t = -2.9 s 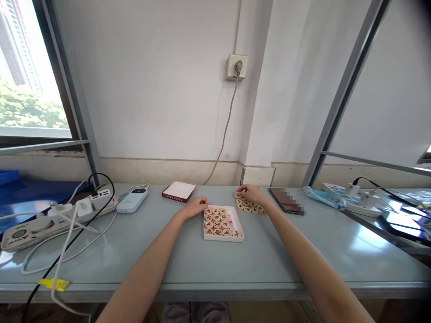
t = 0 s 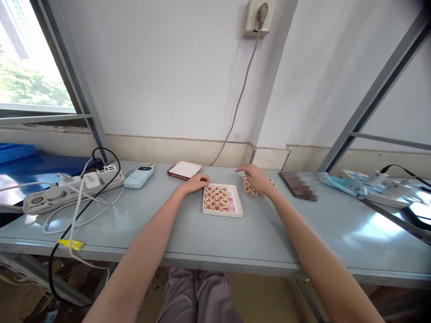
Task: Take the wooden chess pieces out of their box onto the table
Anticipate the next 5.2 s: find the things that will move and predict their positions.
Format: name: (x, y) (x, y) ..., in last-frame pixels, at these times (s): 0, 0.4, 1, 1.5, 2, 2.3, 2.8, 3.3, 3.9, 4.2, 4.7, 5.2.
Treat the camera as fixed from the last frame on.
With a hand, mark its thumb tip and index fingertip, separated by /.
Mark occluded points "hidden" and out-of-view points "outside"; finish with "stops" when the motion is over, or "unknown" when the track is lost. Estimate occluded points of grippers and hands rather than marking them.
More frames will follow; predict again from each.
round wooden chess piece: (225, 189) (220, 187) (235, 174) (237, 175) (237, 175) (236, 175) hidden hidden hidden hidden hidden hidden
round wooden chess piece: hidden hidden (223, 196) (223, 196) (223, 196) (223, 194) (226, 183) (238, 177) (236, 174) (236, 174) hidden hidden
round wooden chess piece: hidden hidden hidden hidden hidden hidden (223, 201) (223, 201) (223, 201) (221, 200) (238, 176) hidden
right hand: (246, 173)/(236, 172) (223, 188)/(217, 186) (236, 174)/(237, 174) (240, 176)/(238, 177) (240, 177)/(239, 179) (229, 201)/(222, 196) (229, 187)/(227, 183) (240, 177)/(238, 178) (238, 176)/(234, 175) (224, 206)/(219, 202) (240, 182)/(237, 179) (231, 194)/(226, 192)

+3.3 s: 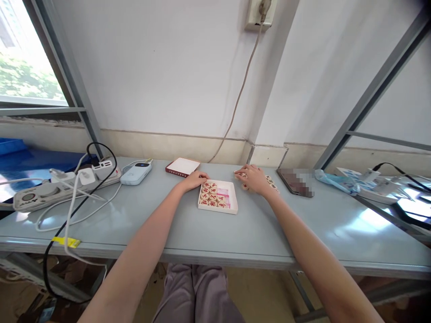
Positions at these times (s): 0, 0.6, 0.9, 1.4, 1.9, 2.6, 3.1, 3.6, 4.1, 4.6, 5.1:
white chess box tray: (218, 196) (218, 196) (218, 196) (218, 196) (218, 196) (215, 197) (215, 197) (215, 199) (214, 206) stops
round wooden chess piece: (221, 198) (221, 198) (220, 196) (236, 173) hidden hidden hidden hidden hidden hidden hidden
round wooden chess piece: (222, 205) (222, 205) (222, 205) (222, 205) (222, 205) (236, 185) (237, 184) hidden hidden hidden hidden
round wooden chess piece: hidden hidden hidden hidden hidden (213, 187) (213, 187) (213, 187) (215, 191) (225, 176) (226, 174)
right hand: (238, 174)/(236, 175) (237, 173)/(233, 172) (222, 202)/(217, 199) (238, 179)/(235, 176) (230, 191)/(224, 189) (238, 188)/(238, 185) (238, 186)/(238, 183) (233, 184)/(226, 178) (217, 195)/(215, 192) (227, 178)/(226, 175) (228, 178)/(226, 174)

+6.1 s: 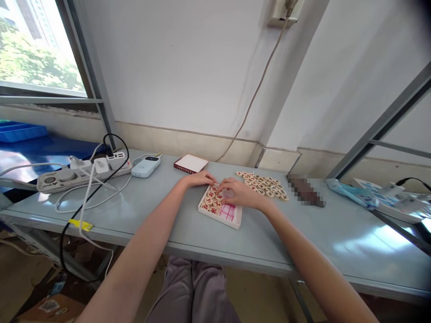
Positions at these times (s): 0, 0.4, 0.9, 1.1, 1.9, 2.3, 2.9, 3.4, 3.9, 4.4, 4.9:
round wooden chess piece: (219, 196) (236, 177) (242, 177) hidden hidden hidden hidden hidden hidden hidden hidden
round wooden chess piece: hidden (216, 204) (216, 204) (216, 204) (240, 179) (241, 181) (241, 179) hidden hidden hidden hidden
round wooden chess piece: (213, 210) (213, 210) (213, 210) (213, 210) (213, 210) (213, 210) (213, 210) (213, 210) (214, 210) (239, 183) hidden
right hand: (222, 201)/(218, 197) (235, 180)/(236, 175) (242, 178)/(241, 180) (242, 175)/(239, 177) (240, 179)/(239, 177) (241, 180)/(240, 181) (242, 179)/(241, 184) (218, 210)/(207, 204) (217, 216)/(210, 210) (239, 187)/(236, 184) (224, 189)/(218, 186)

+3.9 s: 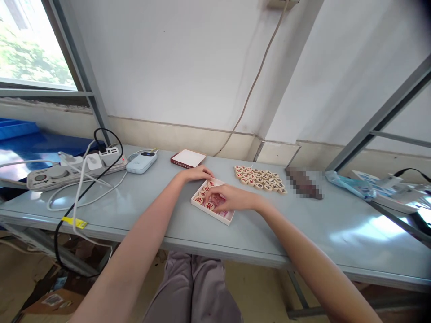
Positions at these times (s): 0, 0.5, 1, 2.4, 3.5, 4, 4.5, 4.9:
round wooden chess piece: (211, 205) (237, 177) hidden hidden hidden hidden hidden hidden
round wooden chess piece: hidden (205, 189) (205, 189) (207, 187) (233, 169) hidden hidden hidden
round wooden chess piece: hidden (202, 195) (202, 195) (202, 195) (202, 195) (201, 194) (233, 173) hidden
right hand: (214, 210)/(208, 204) (237, 181)/(234, 178) (222, 184)/(215, 180) (210, 193)/(204, 188) (234, 171)/(232, 170) (201, 200)/(200, 193) (231, 175)/(235, 170) (228, 174)/(227, 176)

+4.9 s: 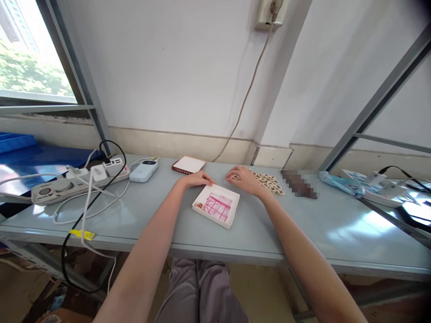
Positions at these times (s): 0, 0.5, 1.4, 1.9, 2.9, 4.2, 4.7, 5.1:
white chess box tray: (216, 205) (214, 208) (212, 203) (213, 197) (212, 198) (219, 201) stops
folded pink-lined chessboard sheet: (218, 206) (218, 206) (218, 206) (218, 200) (260, 218) (217, 196) stops
round wooden chess piece: (199, 205) (206, 194) hidden hidden hidden hidden hidden hidden
left hand: (212, 187)/(216, 187) (210, 186)/(214, 189) (210, 185)/(212, 185) (205, 182)/(207, 183) (205, 175)/(209, 173) (212, 196)/(213, 185) (212, 196)/(216, 190) (214, 191)/(217, 187)
right hand: (228, 179)/(227, 181) (208, 200)/(206, 194) (216, 193)/(211, 193) (214, 197)/(210, 196) (269, 216)/(272, 214) (222, 195)/(221, 190) (222, 193)/(221, 190) (236, 184)/(233, 177)

